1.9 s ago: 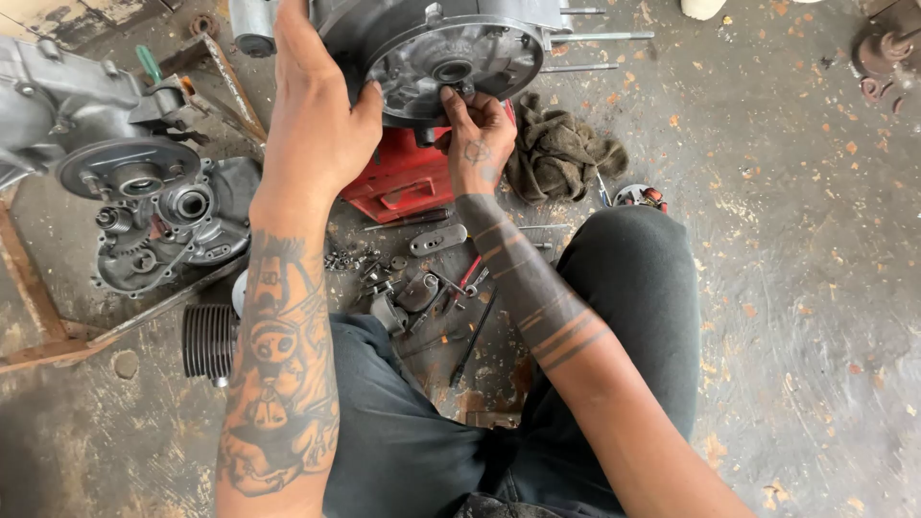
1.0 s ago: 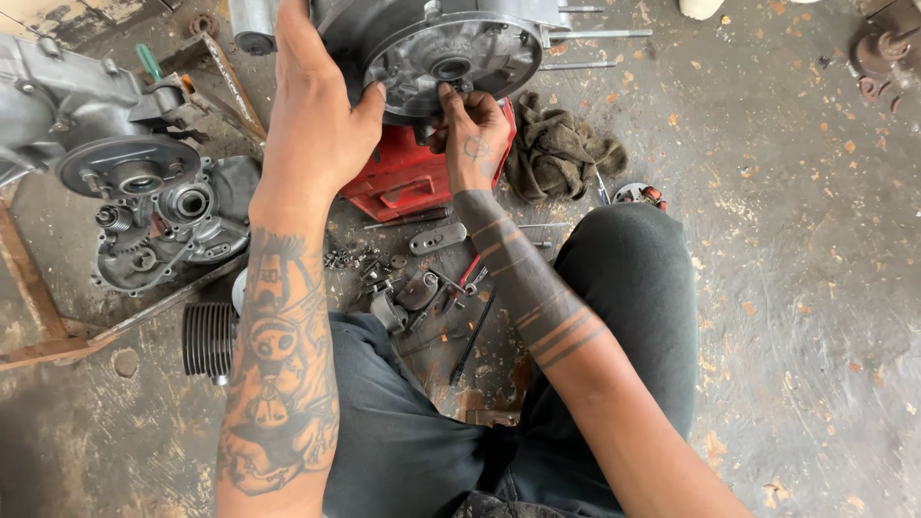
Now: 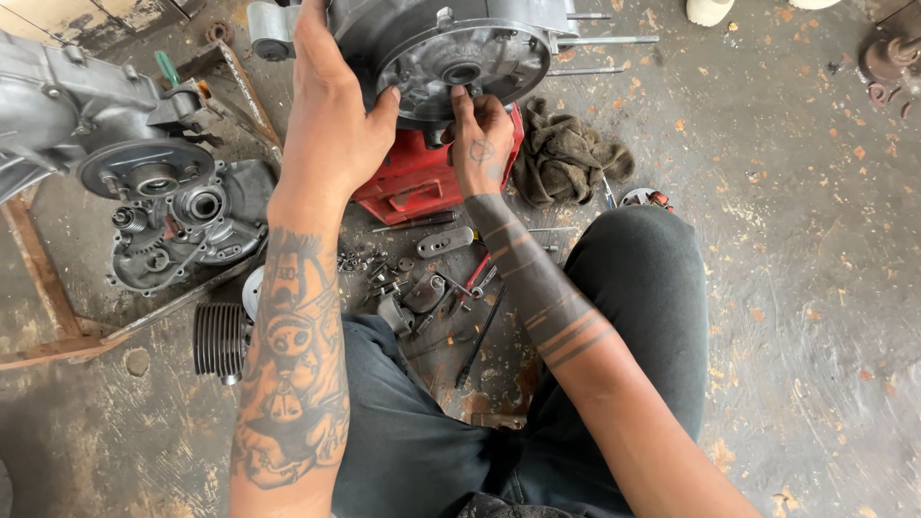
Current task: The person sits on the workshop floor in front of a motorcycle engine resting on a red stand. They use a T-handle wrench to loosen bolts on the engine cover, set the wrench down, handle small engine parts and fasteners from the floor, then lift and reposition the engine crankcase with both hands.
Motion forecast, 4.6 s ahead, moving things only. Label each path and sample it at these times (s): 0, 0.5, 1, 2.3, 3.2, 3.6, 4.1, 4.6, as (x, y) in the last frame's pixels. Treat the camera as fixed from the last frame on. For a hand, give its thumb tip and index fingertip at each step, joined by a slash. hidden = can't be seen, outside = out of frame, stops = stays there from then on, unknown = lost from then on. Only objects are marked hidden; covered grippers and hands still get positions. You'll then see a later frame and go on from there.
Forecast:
left hand: (386, 95)/outside (386, 90)/(317, 7) (388, 96)/(321, 3) (390, 94)/(326, 11) (392, 104)/(326, 13) (391, 105)/(307, 21) (404, 180)/(347, 164) (439, 293)/(426, 266)
right hand: (460, 91)/(458, 116) (458, 94)/(462, 109) (455, 95)/(459, 110) (468, 95)/(455, 117) (468, 95)/(462, 118) (467, 104)/(462, 131) (532, 287)/(527, 271) (511, 309)/(503, 304)

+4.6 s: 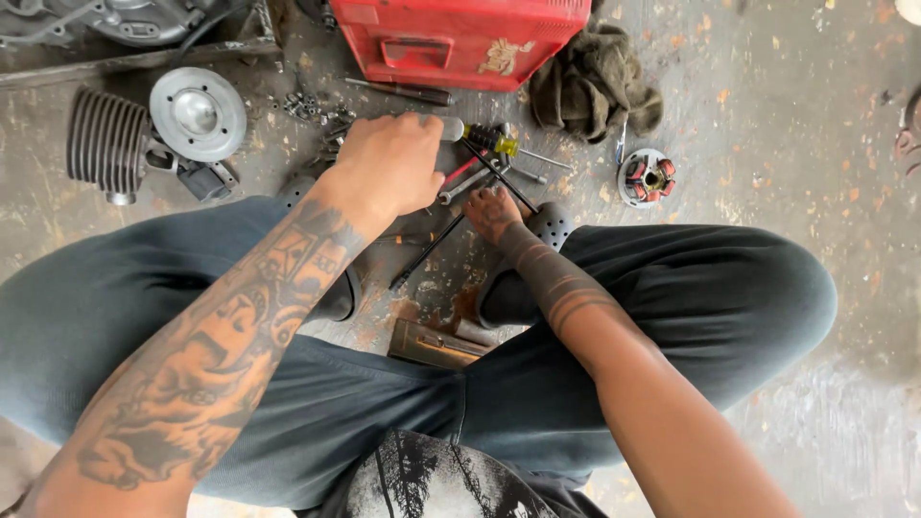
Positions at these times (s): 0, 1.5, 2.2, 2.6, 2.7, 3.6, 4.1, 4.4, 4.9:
black T-handle wrench: (450, 230) (508, 167) (496, 156) (502, 154) (503, 160) (489, 165) (512, 162) (521, 119) (503, 129)
left hand: (431, 173)/(424, 133) (503, 92)/(508, 75) (515, 85)/(518, 73) (515, 85)/(513, 59) (515, 84)/(514, 56) (523, 87)/(516, 68) (536, 90)/(520, 100) (524, 81)/(514, 103) (531, 86)/(535, 86)
right hand: (477, 216)/(470, 207) (498, 138)/(472, 140) (503, 132)/(470, 133) (500, 127)/(500, 138) (503, 122)/(503, 139) (516, 117)/(488, 115) (523, 109)/(509, 123) (528, 106)/(508, 118) (540, 255)/(529, 198)

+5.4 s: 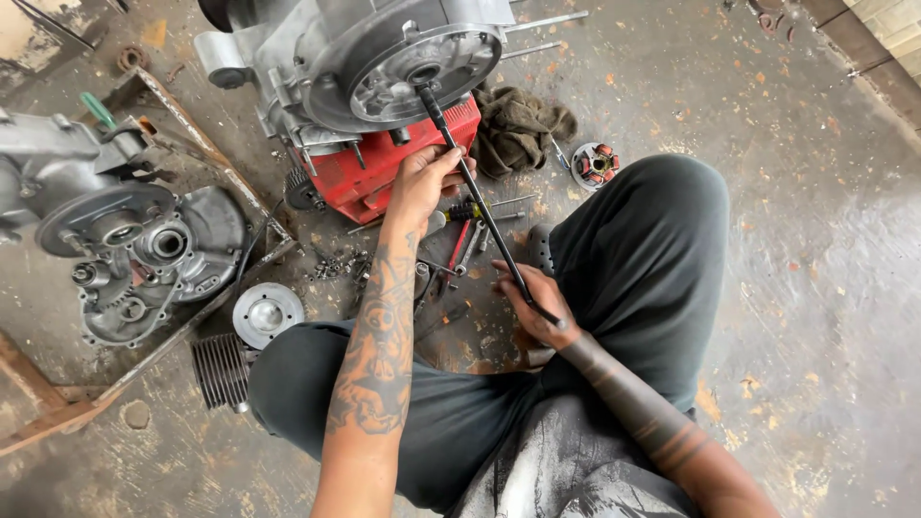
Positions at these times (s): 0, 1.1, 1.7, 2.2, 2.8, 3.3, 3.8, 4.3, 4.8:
black T-handle wrench: (473, 193) (480, 191) (483, 195) (477, 186) (482, 187) (484, 183) (492, 188) (496, 186) (497, 176)
left hand: (458, 153)/(463, 152) (473, 145)/(464, 149) (467, 143)/(465, 139) (466, 141)/(467, 141) (475, 135)/(471, 143) (473, 137)/(474, 129) (480, 154)/(479, 153) (481, 136)/(485, 135) (483, 130)/(483, 130)
right hand: (499, 287)/(493, 262) (532, 273)/(501, 264) (503, 295)/(504, 259) (521, 262)/(477, 294) (508, 297)/(520, 258) (531, 265)/(511, 258) (545, 270)/(522, 263) (537, 267)/(521, 256) (541, 261)/(521, 253)

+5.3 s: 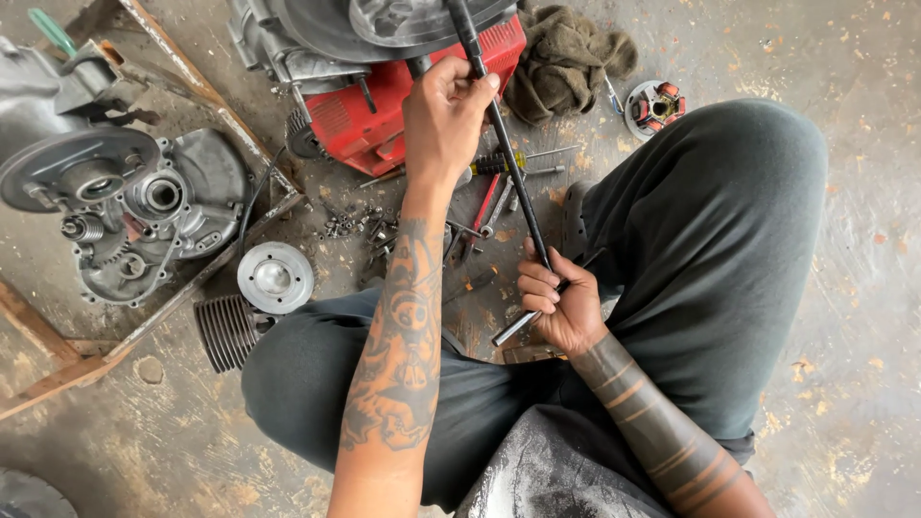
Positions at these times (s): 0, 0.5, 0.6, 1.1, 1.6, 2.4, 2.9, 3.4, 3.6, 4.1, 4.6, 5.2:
black T-handle wrench: (504, 144) (499, 139) (502, 142) (498, 137) (498, 151) (490, 145) (485, 158) (481, 147) stops
left hand: (493, 83)/(489, 88) (487, 74)/(489, 80) (489, 73)/(493, 77) (494, 102)/(496, 96) (493, 105)/(490, 101) (484, 112)/(480, 105) (484, 108)/(483, 99) (475, 106)/(470, 100) (486, 106)/(481, 98) (488, 100)/(480, 97) (485, 90)/(482, 83) (481, 88)/(476, 84)
right hand: (555, 250)/(533, 243) (549, 255)/(525, 237) (547, 253)/(528, 232) (557, 234)/(523, 235) (512, 298)/(557, 238) (534, 278)/(519, 275) (514, 308)/(547, 257) (522, 296)/(552, 255) (556, 251)/(535, 280) (556, 255)/(549, 293) (546, 256)/(531, 309) (537, 301)/(530, 282)

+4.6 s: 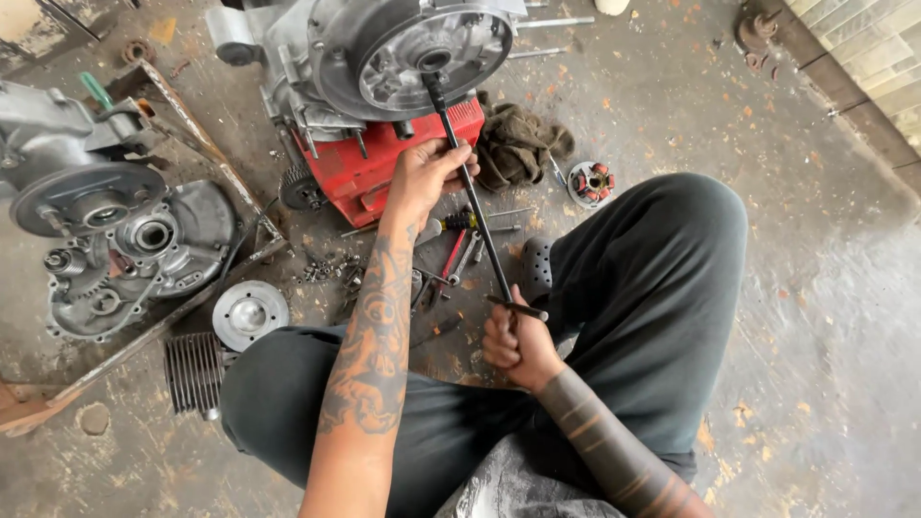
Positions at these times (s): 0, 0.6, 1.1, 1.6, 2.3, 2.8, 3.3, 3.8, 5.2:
left hand: (470, 147)/(467, 145) (466, 146)/(462, 146) (462, 142)/(458, 145) (461, 140)/(457, 144) (462, 133)/(458, 141) (457, 136)/(453, 140) (461, 134)/(460, 139) (467, 138)/(460, 139) (472, 153)/(479, 166)
right hand: (519, 284)/(508, 328) (513, 322)/(506, 310) (525, 301)/(515, 324) (519, 300)/(513, 332) (506, 320)/(505, 306) (513, 318)/(525, 297) (535, 307)/(526, 311) (532, 290)/(520, 308) (534, 301)/(488, 315)

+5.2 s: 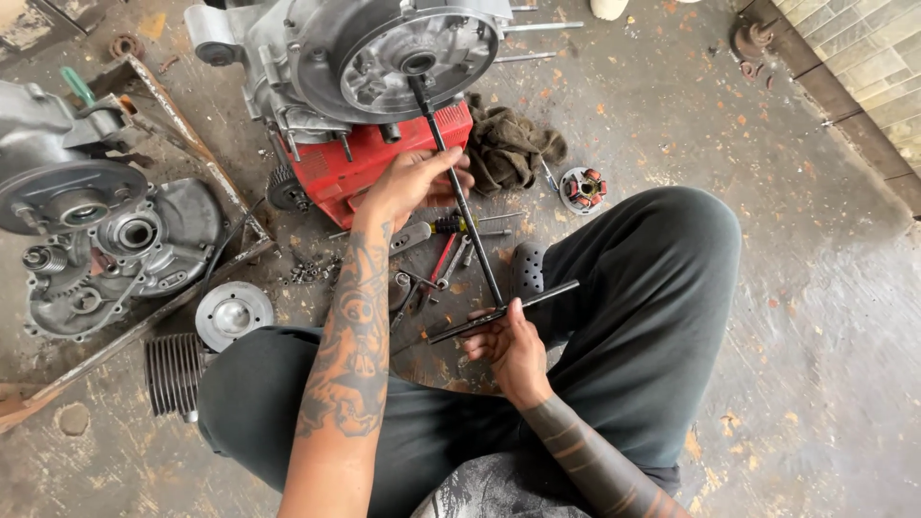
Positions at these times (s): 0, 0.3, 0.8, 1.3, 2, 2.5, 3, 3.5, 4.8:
left hand: (461, 150)/(468, 164) (475, 178)/(479, 211) (459, 168)/(464, 194) (479, 297)/(461, 307) (467, 286)/(475, 314) (530, 295)/(501, 337) (554, 286)/(516, 325) (564, 252)/(549, 312) (426, 166)/(420, 142)
right hand: (520, 302)/(473, 315) (508, 301)/(474, 326) (487, 306)/(484, 246) (489, 292)/(479, 220) (495, 303)/(486, 221) (487, 287)/(506, 221) (498, 274)/(490, 231) (497, 276)/(493, 238) (466, 292)/(470, 246)

